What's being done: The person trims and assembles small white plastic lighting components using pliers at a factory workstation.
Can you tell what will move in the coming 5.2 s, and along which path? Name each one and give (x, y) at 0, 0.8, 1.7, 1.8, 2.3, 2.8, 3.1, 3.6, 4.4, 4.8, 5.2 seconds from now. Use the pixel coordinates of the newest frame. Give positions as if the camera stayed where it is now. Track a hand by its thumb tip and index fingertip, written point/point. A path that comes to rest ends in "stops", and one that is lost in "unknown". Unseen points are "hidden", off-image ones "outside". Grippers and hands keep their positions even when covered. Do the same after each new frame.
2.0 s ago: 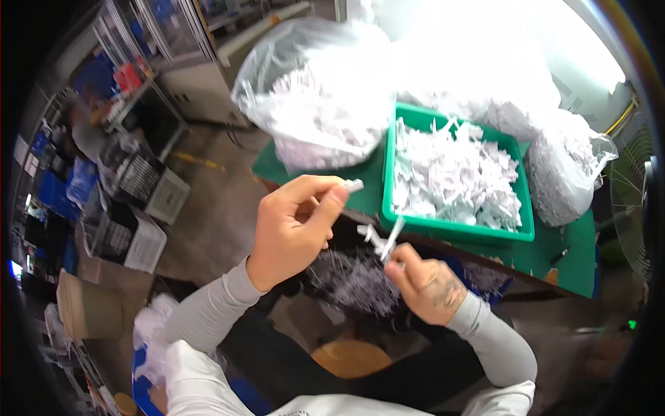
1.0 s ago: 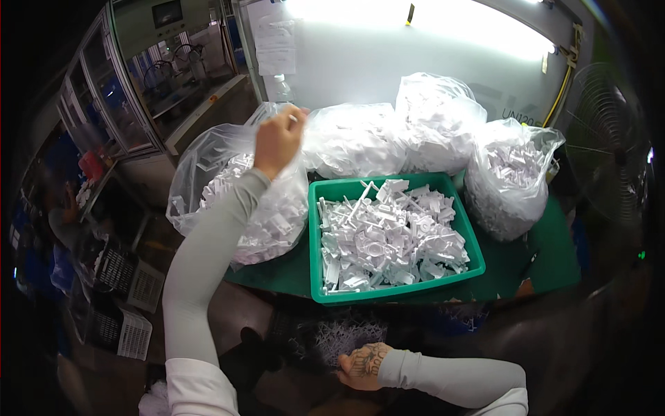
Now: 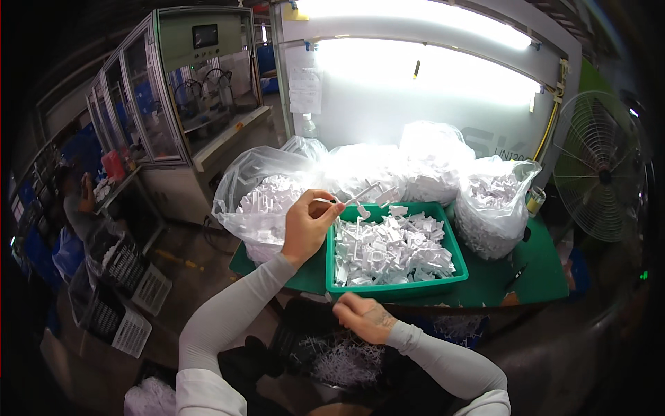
yellow-handled cutting pliers: hidden (390, 274) (353, 303) (353, 304) (353, 291) (351, 297) (348, 298) (346, 300) (347, 300) (346, 301) (353, 308)
white plastic sprue: (359, 196) (331, 292) (325, 251) (325, 256) (329, 260) (327, 262) (329, 263) (324, 264) (322, 270) (334, 283) (339, 287)
small white plastic parts: hidden hidden hidden hidden hidden hidden hidden (328, 295) (321, 296) (328, 308) (333, 312)
left hand: (341, 207)/(332, 201) (306, 299)/(315, 295) (319, 288)/(324, 277) (324, 292)/(330, 283) (332, 293)/(336, 282) (329, 295)/(333, 283) (330, 296)/(335, 286) (323, 283)/(328, 281) (310, 279)/(323, 281) (320, 292)/(332, 294) (327, 297)/(338, 302)
right hand: (337, 309)/(341, 308) (369, 298)/(367, 271) (355, 292)/(345, 291) (353, 298)/(344, 295) (353, 297)/(349, 297) (351, 300)/(346, 298) (348, 302)/(346, 302) (347, 305)/(346, 304) (348, 308)/(346, 306) (350, 305)/(351, 283) (349, 304)/(348, 292)

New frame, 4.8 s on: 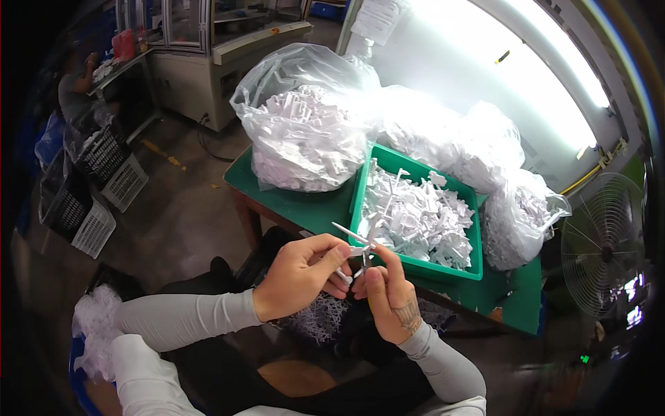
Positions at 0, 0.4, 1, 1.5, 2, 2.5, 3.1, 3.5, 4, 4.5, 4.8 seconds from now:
yellow-handled cutting pliers: (366, 266) (369, 276) (372, 266) (365, 270) hidden hidden (364, 283) (390, 266) (393, 270) (360, 265) (361, 270)
white plastic sprue: (366, 242) (367, 249) (371, 252) (363, 259) hidden hidden hidden hidden hidden hidden hidden
small white plastic parts: (347, 270) (349, 276) (351, 279) (332, 230) hidden hidden hidden hidden hidden hidden hidden
white plastic sprue: hidden hidden hidden hidden hidden hidden (376, 159) (351, 240) (357, 277) (343, 190) (351, 207)
small white plastic parts: hidden hidden hidden hidden hidden hidden hidden hidden (319, 286) (342, 248) (345, 262)
left hand: (345, 249)/(354, 254) (349, 257)/(355, 265) (352, 259)/(356, 271) (334, 187)/(339, 207) (356, 57)/(353, 53) (398, 79)/(393, 80) (366, 163)/(370, 158) (353, 269)/(370, 255) (337, 254)/(344, 261) (334, 235)/(332, 202) (340, 249)/(333, 200)
right hand: (371, 273)/(377, 246) (369, 271)/(368, 254) (369, 270)/(370, 265) (361, 276)/(362, 271) (317, 336)/(324, 325) (327, 343)/(333, 325) (364, 268)/(353, 263) (361, 275)/(365, 249) (366, 276)/(375, 247) (364, 271)/(356, 257) (363, 278)/(357, 264)

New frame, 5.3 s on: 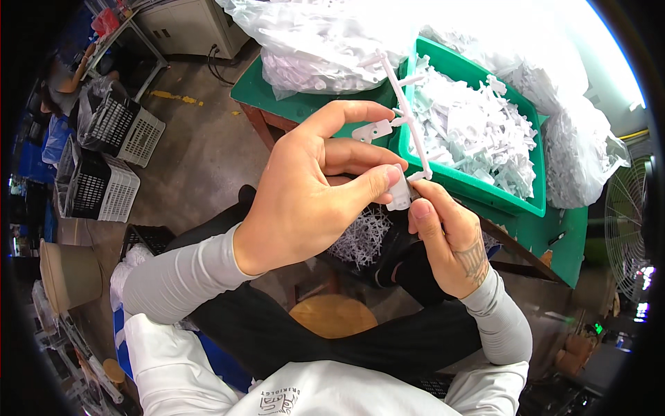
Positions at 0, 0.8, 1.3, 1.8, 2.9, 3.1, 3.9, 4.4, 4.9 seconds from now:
yellow-handled cutting pliers: (414, 194) (433, 186) (431, 187) (428, 179) hidden hidden hidden hidden hidden
white plastic sprue: (405, 112) (433, 144) (439, 163) (435, 155) hidden hidden hidden hidden hidden
small white plastic parts: (398, 189) (395, 185) (408, 201) (408, 202) hidden hidden hidden hidden hidden
left hand: (395, 172)/(385, 115) (390, 149)/(398, 152) (403, 171)/(412, 175) (401, 170)/(412, 177) outside (390, 39)/(381, 24) (464, 151)/(470, 134) (442, 109)/(449, 92) (462, 93)/(460, 84)
right hand: (416, 207)/(409, 186) (445, 196)/(436, 165) (435, 197)/(431, 173) (428, 193)/(428, 176) (367, 268)/(370, 250) (381, 263)/(388, 256) (366, 250)/(370, 241) (369, 243)/(368, 233) (370, 241)/(370, 232)

